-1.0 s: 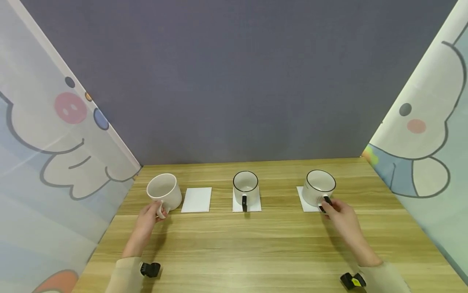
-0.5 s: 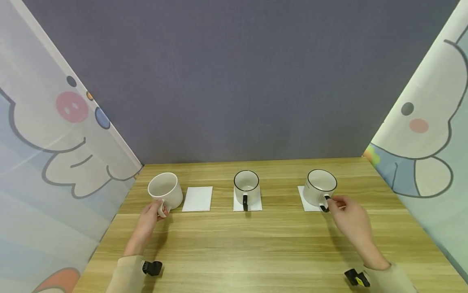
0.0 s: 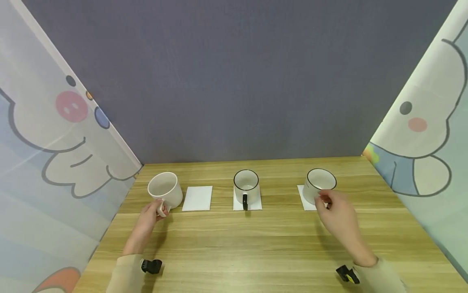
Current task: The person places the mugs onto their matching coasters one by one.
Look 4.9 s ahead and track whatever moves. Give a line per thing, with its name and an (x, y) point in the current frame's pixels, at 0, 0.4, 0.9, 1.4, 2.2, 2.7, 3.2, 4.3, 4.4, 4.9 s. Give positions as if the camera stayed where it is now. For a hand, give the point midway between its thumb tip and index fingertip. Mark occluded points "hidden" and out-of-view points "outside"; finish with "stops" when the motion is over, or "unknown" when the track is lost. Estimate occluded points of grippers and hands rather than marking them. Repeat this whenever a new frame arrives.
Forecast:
right hand: (320, 198) (299, 197) (279, 196) (266, 193) (236, 196) (222, 189) (213, 179) (203, 186) (203, 187) (204, 195)

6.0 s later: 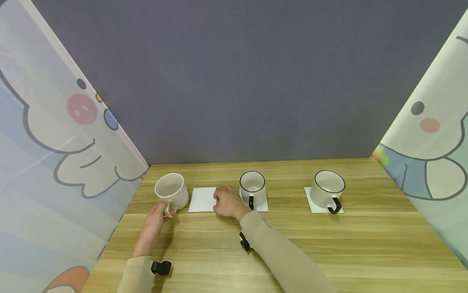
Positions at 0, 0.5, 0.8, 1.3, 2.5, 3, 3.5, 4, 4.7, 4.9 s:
plain white mug: (172, 192) (172, 191) (172, 192) (172, 191) (177, 187) (184, 186) (193, 187) (197, 188) stops
left hand: (164, 207) (164, 208) (165, 207) (165, 207) (168, 204) (176, 204) (184, 204) (188, 205) (192, 206) (192, 207)

